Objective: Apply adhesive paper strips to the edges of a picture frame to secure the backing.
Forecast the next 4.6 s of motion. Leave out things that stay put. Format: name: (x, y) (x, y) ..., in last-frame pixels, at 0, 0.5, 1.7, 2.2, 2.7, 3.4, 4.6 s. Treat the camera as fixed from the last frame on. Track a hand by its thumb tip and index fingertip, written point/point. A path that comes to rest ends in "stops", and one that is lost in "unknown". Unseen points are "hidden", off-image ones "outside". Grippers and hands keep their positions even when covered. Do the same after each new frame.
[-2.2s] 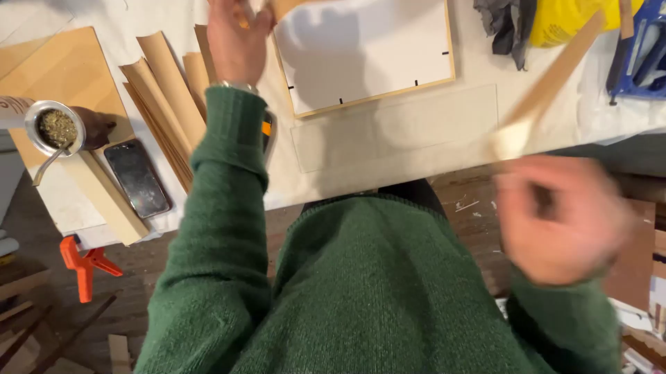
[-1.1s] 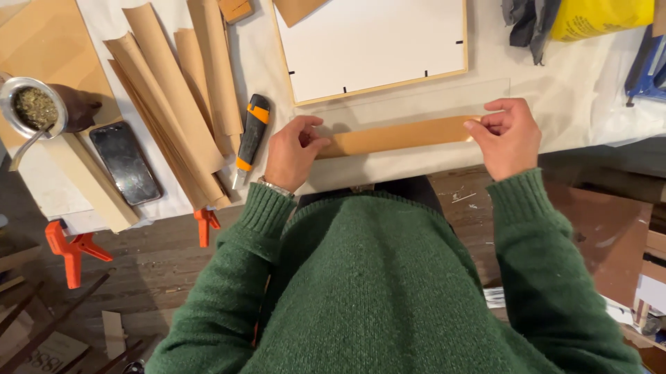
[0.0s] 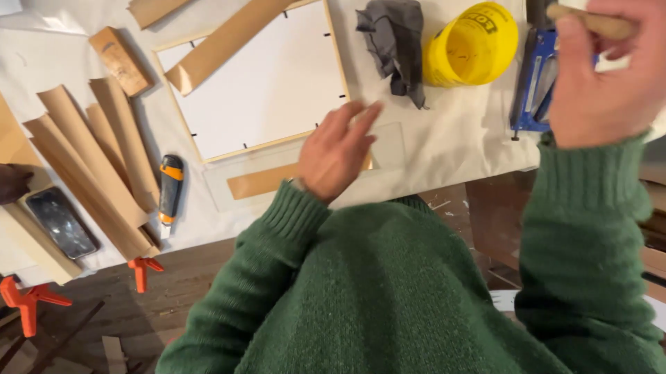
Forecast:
black foam brush with wooden handle: (567, 15) (477, 35) (257, 188) (310, 169) (362, 146) (285, 173) (258, 182)
left hand: (374, 138)/(377, 102) (396, 112)/(444, 78) (219, 220)/(226, 208) (211, 222)/(217, 213) (207, 225)/(213, 217) (207, 224)/(213, 212) (201, 243)/(200, 236)
right hand: (571, 48)/(594, 26) (482, 45)/(491, 34) (249, 195)/(264, 187) (324, 174)/(319, 174) (371, 149)/(365, 147) (292, 177)/(287, 174) (253, 201)/(256, 201)

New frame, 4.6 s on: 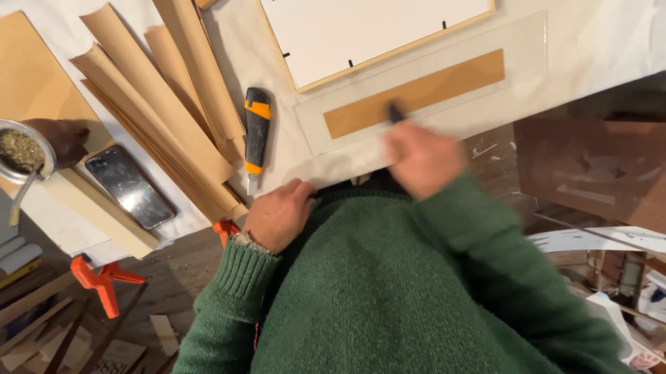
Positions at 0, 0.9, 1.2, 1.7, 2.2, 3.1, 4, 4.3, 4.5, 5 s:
black foam brush with wooden handle: (396, 116) (441, 99) (346, 132) (385, 101) (398, 96) (427, 83) (313, 155) (520, 68) (331, 163) (435, 84)
left hand: (310, 198)/(307, 191) (316, 193)/(302, 198) (315, 192)/(300, 198) (314, 189)/(302, 195) (316, 190)/(306, 193) (315, 187)/(298, 194) (312, 187)/(299, 193) (311, 185)/(298, 189) (309, 188)/(297, 190) (320, 138)/(304, 158)
right hand: (388, 141)/(393, 140) (433, 111)/(441, 116) (361, 164)/(354, 158) (388, 129)/(385, 132) (393, 137)/(383, 136) (428, 118)/(427, 116) (346, 162)/(342, 160) (501, 92)/(496, 99) (359, 159)/(356, 153) outside

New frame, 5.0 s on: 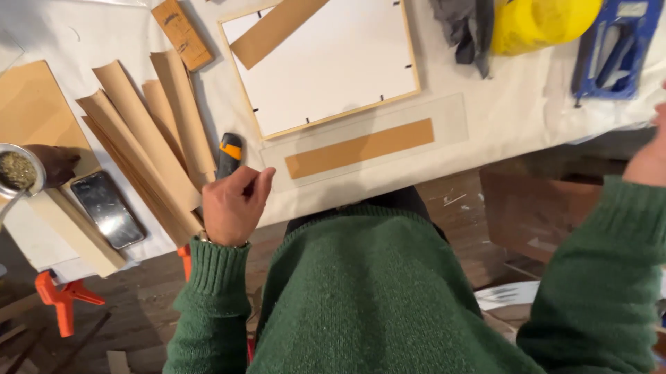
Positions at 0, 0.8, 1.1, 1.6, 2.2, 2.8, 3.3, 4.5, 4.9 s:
brown paper tape strip: (360, 149) (360, 149) (360, 149) (360, 149) (360, 152) (323, 176) (328, 118) (332, 113) (333, 111)
black foam brush with wooden handle: (369, 136) outside outside outside outside outside outside outside hidden
left hand: (274, 174)/(259, 190) (322, 171)/(306, 193) (313, 174)/(298, 194) (295, 184)/(280, 203) (295, 190)/(280, 208) (324, 196)/(301, 172) (266, 144)/(263, 147) (340, 163)/(293, 134) (343, 163)/(294, 132)
right hand: (662, 103)/(656, 95) (468, 135)/(463, 128) (451, 140)/(447, 137) (455, 132)/(456, 129) (451, 135)/(445, 123) (379, 151)/(367, 147) (411, 92)/(418, 92) (411, 89)/(419, 88) (413, 87)/(420, 87)

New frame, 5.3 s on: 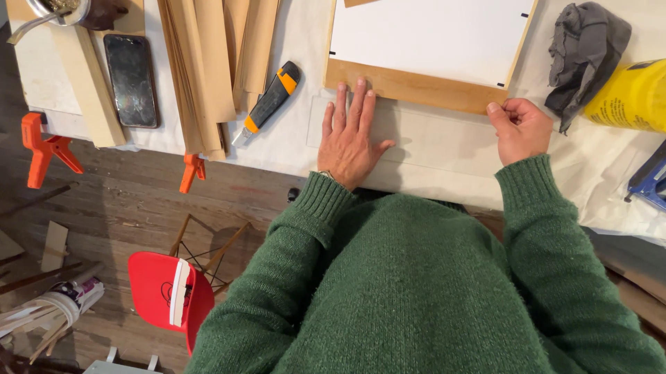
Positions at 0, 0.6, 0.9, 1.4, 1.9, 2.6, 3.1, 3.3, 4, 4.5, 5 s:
brown paper tape strip: (414, 87) (415, 88) (420, 89) (422, 88) (421, 88) (428, 86) stops
left hand: (392, 144)/(367, 89) (389, 143)/(365, 88) (382, 136)/(357, 84) (383, 133)/(357, 83) (465, 180)/(465, 119) (419, 141)/(398, 88) (421, 140)/(399, 90) (400, 138)/(377, 85) (444, 160)/(435, 106) (450, 156)/(440, 103) (453, 156)/(443, 102)

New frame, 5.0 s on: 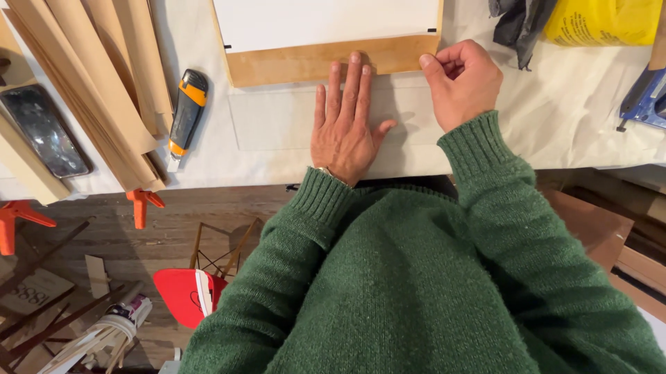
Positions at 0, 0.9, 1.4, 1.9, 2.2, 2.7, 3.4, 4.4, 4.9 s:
crumpled gray cloth: (519, 23) (519, 23) (519, 23) outside (433, 66) (291, 68) (380, 37) (530, 19) outside
left hand: (396, 121)/(362, 65) (407, 128)/(379, 66) (283, 132)/(228, 94) (263, 130)/(215, 93) (183, 49)/(179, 52) (219, 22)/(212, 42) (218, 17)/(215, 34) (217, 9)/(225, 29) outside
right hand: (426, 57)/(439, 64) (424, 65)/(458, 61) (443, 62)/(467, 49) outside (448, 84)/(448, 47) (308, 101)/(308, 72) (398, 61)/(416, 37) (526, 18)/outside (356, 97)/(346, 110)

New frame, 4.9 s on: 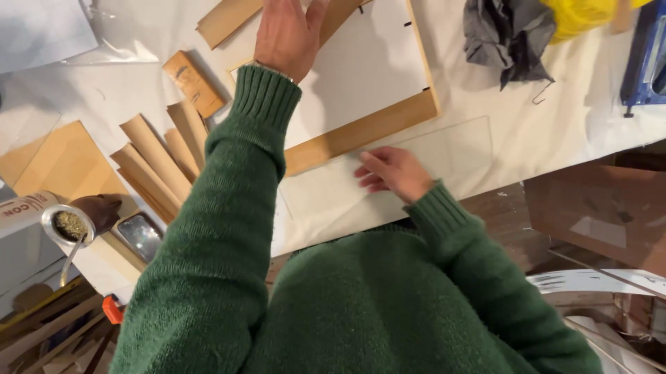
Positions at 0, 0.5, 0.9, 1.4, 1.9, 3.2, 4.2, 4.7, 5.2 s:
brown paper tape strip: (359, 132) (359, 132) (387, 39) (314, 44) (294, 24) (294, 24) (294, 24) (294, 24) hidden
brown paper tape strip: (338, 15) (338, 15) (338, 15) (349, 139) (321, 113) (368, 178) (359, 182) stops
wooden picture frame with white backing: (341, 83) (350, 74) (314, 54) (331, 97) hidden (323, 88) stops
black foam brush with wooden handle: (622, 15) (622, 15) (622, 15) (622, 15) (622, 15) hidden outside (620, 10) (558, 148)
left hand: outside outside (248, 25)/(198, 30) (322, 158)/(316, 163) (300, 142)/(287, 150) (293, 217)/(284, 206) (308, 214)/(300, 204) (312, 217)/(306, 209) (297, 235)/(304, 215)
right hand: (369, 152)/(365, 161) (353, 151)/(355, 149) (367, 104)/(384, 79) (313, 62)/(320, 23) unknown

